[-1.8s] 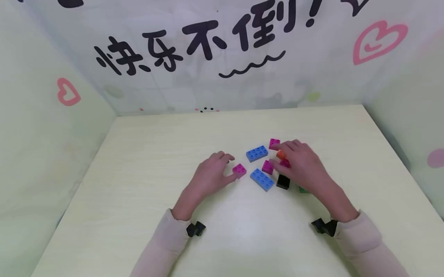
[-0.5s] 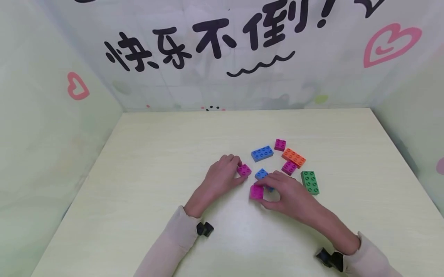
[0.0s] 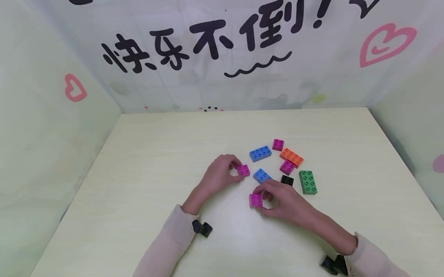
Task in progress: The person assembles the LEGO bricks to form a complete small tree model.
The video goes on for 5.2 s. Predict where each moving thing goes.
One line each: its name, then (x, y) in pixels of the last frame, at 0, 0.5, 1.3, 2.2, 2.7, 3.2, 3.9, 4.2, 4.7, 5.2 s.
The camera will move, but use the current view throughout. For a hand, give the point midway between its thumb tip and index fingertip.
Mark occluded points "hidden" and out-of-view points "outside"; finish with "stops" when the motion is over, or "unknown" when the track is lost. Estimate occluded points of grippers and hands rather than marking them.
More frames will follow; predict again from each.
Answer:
small magenta square brick: (243, 171) (242, 171) (255, 186) (256, 194) stops
left hand: (244, 173) (242, 172) (254, 188) (254, 198) (255, 199) (256, 198) (256, 199) (261, 201) stops
right hand: (257, 204) (257, 204) (260, 199) (260, 200) (259, 200) (260, 201) (260, 201) (274, 189) (290, 182) (291, 184)

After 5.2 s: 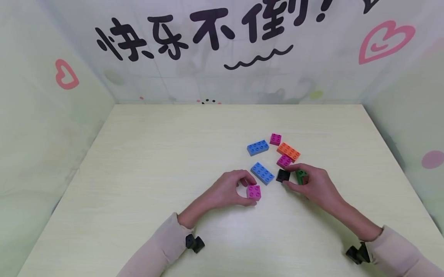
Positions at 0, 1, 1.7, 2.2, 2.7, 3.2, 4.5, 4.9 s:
small black square brick: (283, 176) (284, 174) (262, 184) (255, 188) (255, 189) (255, 189) stops
left hand: (257, 196) (256, 196) (255, 195) (254, 195) (254, 195) (254, 195) (253, 192) (246, 151)
right hand: (288, 178) (288, 177) (266, 188) (259, 193) (259, 193) (257, 193) (260, 195) (261, 195)

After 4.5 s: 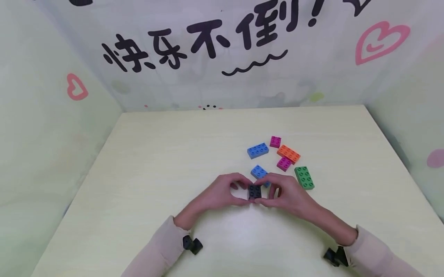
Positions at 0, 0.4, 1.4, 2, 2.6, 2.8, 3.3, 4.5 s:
long blue brick: (258, 150) (258, 150) (259, 151) (242, 165) (244, 188) stops
left hand: (251, 193) (244, 154) (257, 152) (238, 167) (239, 192) (241, 193) (254, 191) (253, 192)

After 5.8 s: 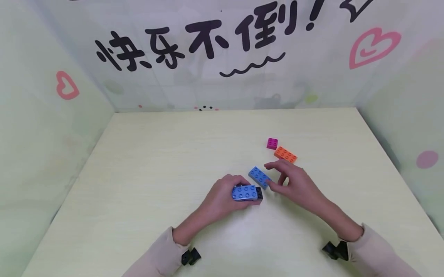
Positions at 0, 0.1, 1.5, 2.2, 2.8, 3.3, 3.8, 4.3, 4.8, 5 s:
long blue brick: (260, 178) (260, 177) (270, 183) (267, 189) (267, 189) (267, 189) (269, 190) (269, 188) (268, 184) (268, 184)
left hand: (254, 197) (253, 196) (254, 195) (255, 194) (259, 192) (259, 193) (260, 193) (259, 192) (259, 188) (259, 188)
right hand: (268, 179) (264, 178) (275, 186) (273, 191) (273, 192) (272, 192) (274, 193) (274, 192) (293, 180) (297, 169)

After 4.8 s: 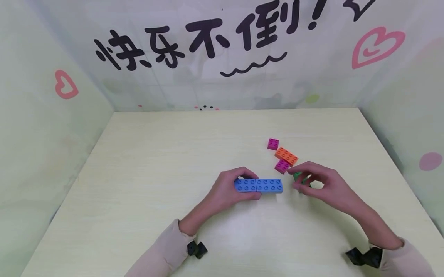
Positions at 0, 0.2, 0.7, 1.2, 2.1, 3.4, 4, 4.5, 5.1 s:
long blue brick: (246, 185) (246, 186) (245, 187) (245, 186) (245, 186) (235, 184) stops
long orange brick: (287, 156) (287, 156) (287, 156) (287, 157) (267, 169) (251, 183) stops
right hand: (295, 181) (298, 170) (297, 153) (294, 160) (276, 173) (259, 187) stops

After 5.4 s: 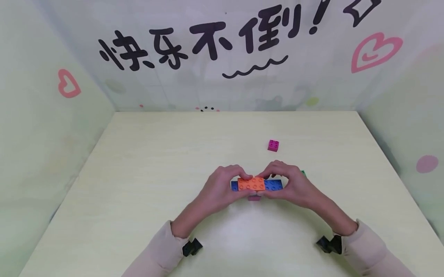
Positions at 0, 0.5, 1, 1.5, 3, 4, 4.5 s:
small magenta square brick: (283, 169) (283, 169) (283, 169) (282, 168) (272, 178) stops
right hand: (261, 188) (271, 177) (290, 161) (286, 172) (277, 181) (274, 185) (271, 182)

